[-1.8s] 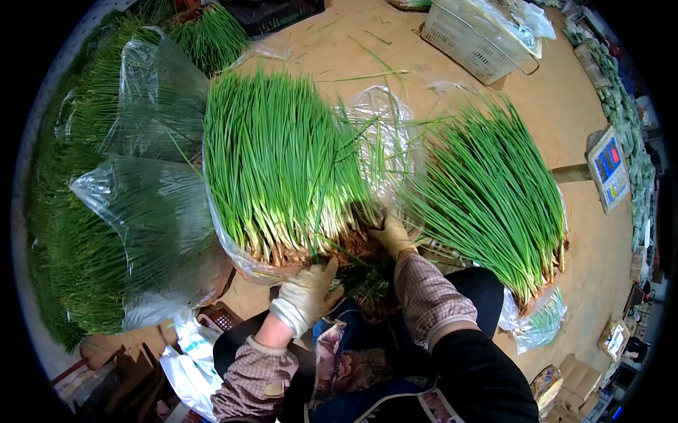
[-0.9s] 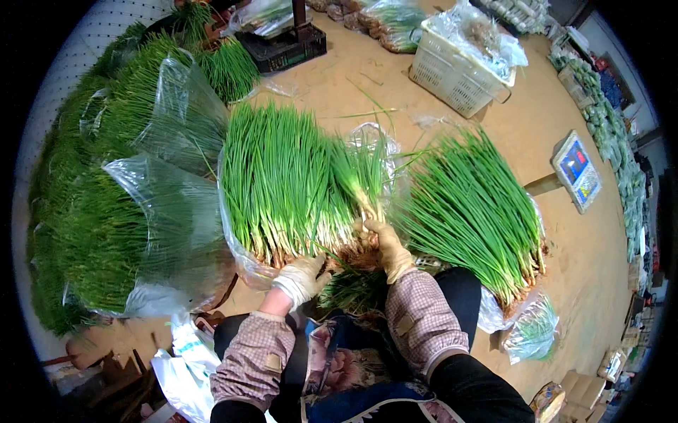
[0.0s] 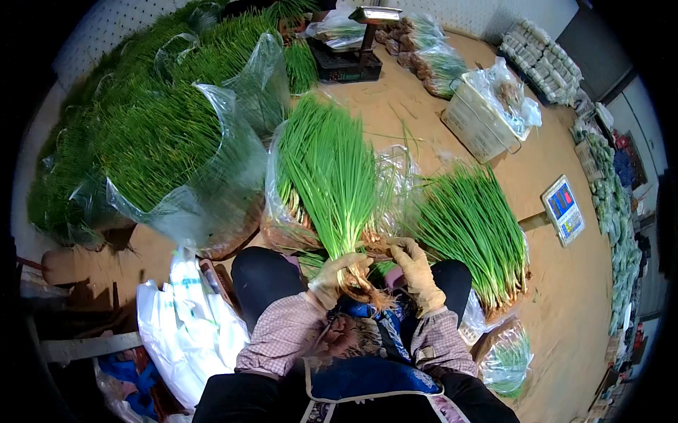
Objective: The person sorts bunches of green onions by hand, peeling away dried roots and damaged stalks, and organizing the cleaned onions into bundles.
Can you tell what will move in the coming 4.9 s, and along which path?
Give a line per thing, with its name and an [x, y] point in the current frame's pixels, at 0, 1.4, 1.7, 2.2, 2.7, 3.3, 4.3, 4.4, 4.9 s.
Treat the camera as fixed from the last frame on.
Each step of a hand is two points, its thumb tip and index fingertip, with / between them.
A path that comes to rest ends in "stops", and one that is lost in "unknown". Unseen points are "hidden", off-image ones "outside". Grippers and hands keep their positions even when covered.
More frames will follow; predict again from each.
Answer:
left hand: [354, 254]/[362, 252] [338, 236]/[358, 242] [356, 244]/[361, 247] [364, 248]/[369, 263] [367, 263]/[373, 264] [362, 242]/[371, 245] [367, 256]/[372, 262] [366, 255]/[371, 262] [362, 266]/[366, 263]
right hand: [391, 250]/[388, 244] [351, 271]/[352, 258] [359, 272]/[365, 247] [378, 248]/[380, 234] [373, 198]/[374, 190] [374, 204]/[374, 201] [357, 238]/[363, 218] [359, 238]/[363, 219] [355, 236]/[363, 224]

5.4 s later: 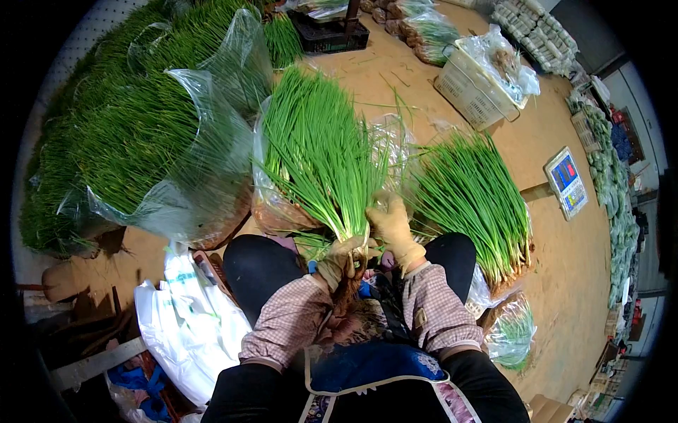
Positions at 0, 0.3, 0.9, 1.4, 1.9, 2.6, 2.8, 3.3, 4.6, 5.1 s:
bunch of green onions: [332, 178] [332, 177] [330, 171] [333, 164] [430, 103] [480, 204] [484, 184] hidden hidden hidden
bunch of green onions: hidden hidden hidden hidden hidden hidden hidden [359, 172] [386, 163] [357, 145]
left hand: [358, 238]/[369, 243] [365, 249]/[365, 240] [356, 247]/[363, 242] [359, 242]/[362, 241] [391, 214]/[373, 175] [367, 209]/[363, 192] [351, 210]/[346, 192] [378, 230]/[380, 209] [359, 200]/[352, 193] [365, 200]/[330, 185]
right hand: [369, 207]/[373, 196] [357, 211]/[358, 198] [354, 232]/[353, 225] [351, 237]/[383, 197] [438, 171]/[451, 143] [514, 229]/[533, 214] [472, 180]/[474, 167] [363, 213]/[374, 208] [377, 203]/[371, 201] [351, 210]/[361, 208]

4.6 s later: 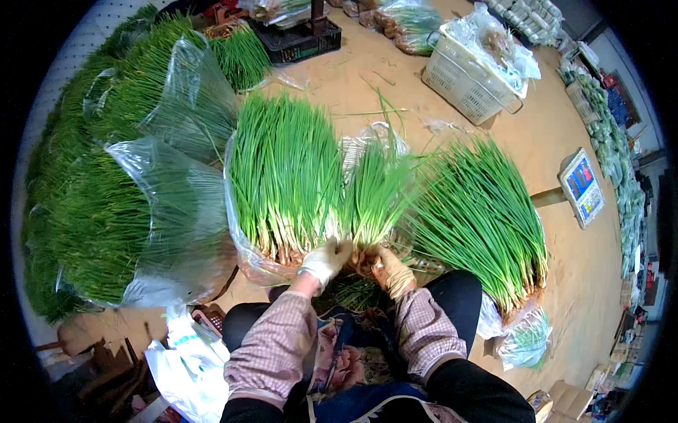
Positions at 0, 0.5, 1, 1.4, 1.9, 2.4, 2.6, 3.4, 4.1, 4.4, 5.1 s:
bunch of green onions: [375, 201] [335, 199] [306, 218] [308, 234] [304, 236] [308, 220] [315, 209] [298, 238] [302, 229] [304, 229] [299, 231]
left hand: [348, 255]/[341, 242] [353, 265]/[312, 245] [313, 275]/[334, 276] [338, 303]/[367, 292] [355, 314]/[365, 300] [365, 311]/[362, 298] [365, 307]/[354, 293] [338, 297]/[349, 306] [344, 291]/[333, 274] [348, 289]/[340, 282] [332, 293]/[343, 295]
right hand: [370, 249]/[363, 247] [337, 282]/[350, 272] [333, 297]/[343, 273] [352, 330]/[352, 295] [366, 294]/[365, 267] [350, 244]/[353, 224] [382, 247]/[391, 229] [338, 290]/[335, 287] [329, 284]/[347, 258] [338, 259]/[346, 240] [381, 236]/[373, 233]

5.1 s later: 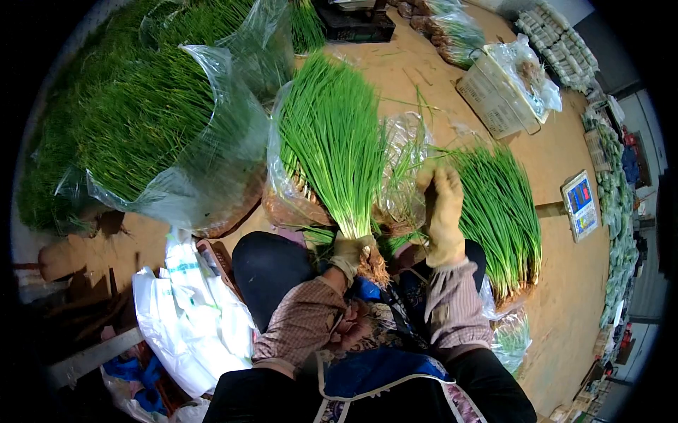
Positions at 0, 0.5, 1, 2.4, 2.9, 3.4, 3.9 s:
left hand: [360, 232]/[369, 238] [373, 240]/[363, 229] [361, 232]/[366, 228] [367, 233]/[363, 232] [364, 228]/[366, 227] [359, 225]/[368, 231] [362, 235]/[364, 234]
right hand: [431, 169]/[422, 168] [352, 166]/[363, 166] [390, 220]/[387, 221] [329, 186]/[339, 182] [335, 204]/[337, 201] [385, 207]/[400, 194] [385, 226]/[379, 217]

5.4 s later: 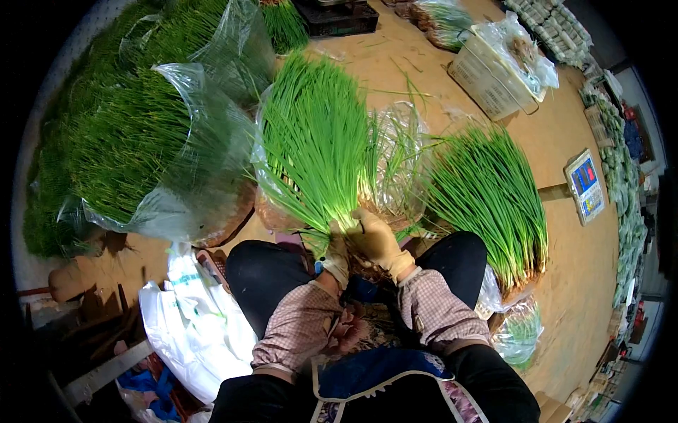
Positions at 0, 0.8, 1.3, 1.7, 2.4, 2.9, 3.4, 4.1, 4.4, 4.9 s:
left hand: [338, 221]/[362, 228] [335, 221]/[356, 225] [348, 223]/[364, 224] [353, 220]/[363, 219] [354, 228]/[360, 224] [360, 230]/[368, 230] [347, 218]/[363, 223] [350, 218]/[365, 222] [361, 234]/[370, 227] [374, 238]/[383, 226]
right hand: [350, 229]/[354, 216] [351, 232]/[346, 219] [343, 200]/[351, 192] [342, 200]/[344, 190] [334, 202]/[336, 200] [353, 195]/[352, 198] [431, 104]/[428, 108] [360, 234]/[356, 220] [363, 245]/[368, 212] [346, 180]/[342, 169]

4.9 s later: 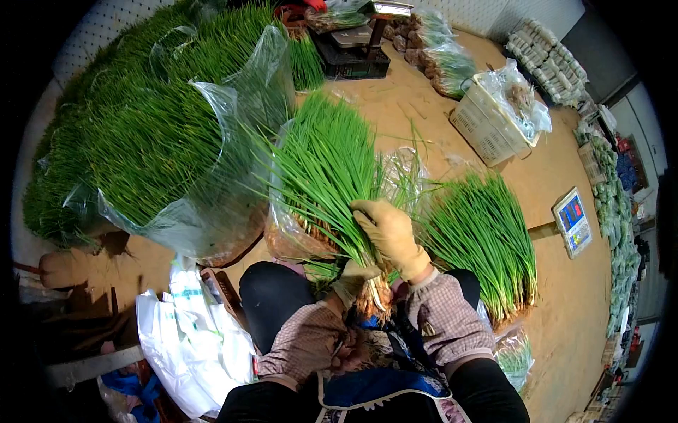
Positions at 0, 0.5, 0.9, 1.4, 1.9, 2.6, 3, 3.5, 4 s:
bunch of green onions: [334, 201] [332, 199] [333, 195] [343, 196] [337, 198] [345, 191] [341, 197] [348, 190] [342, 191]
left hand: [379, 268]/[386, 259] [381, 269]/[388, 259] [382, 271]/[388, 261] [380, 272]/[386, 261] [368, 259]/[381, 248] [376, 265]/[383, 257] [377, 267]/[389, 256] [375, 268]/[385, 260] [371, 267]/[382, 255]
right hand: [362, 214]/[360, 204] [348, 215]/[353, 191] [354, 205]/[356, 190] [378, 188]/[382, 189] [393, 205]/[396, 209] [378, 227]/[372, 217] [384, 226]/[377, 209] [382, 222]/[384, 220] [390, 213]/[390, 203]

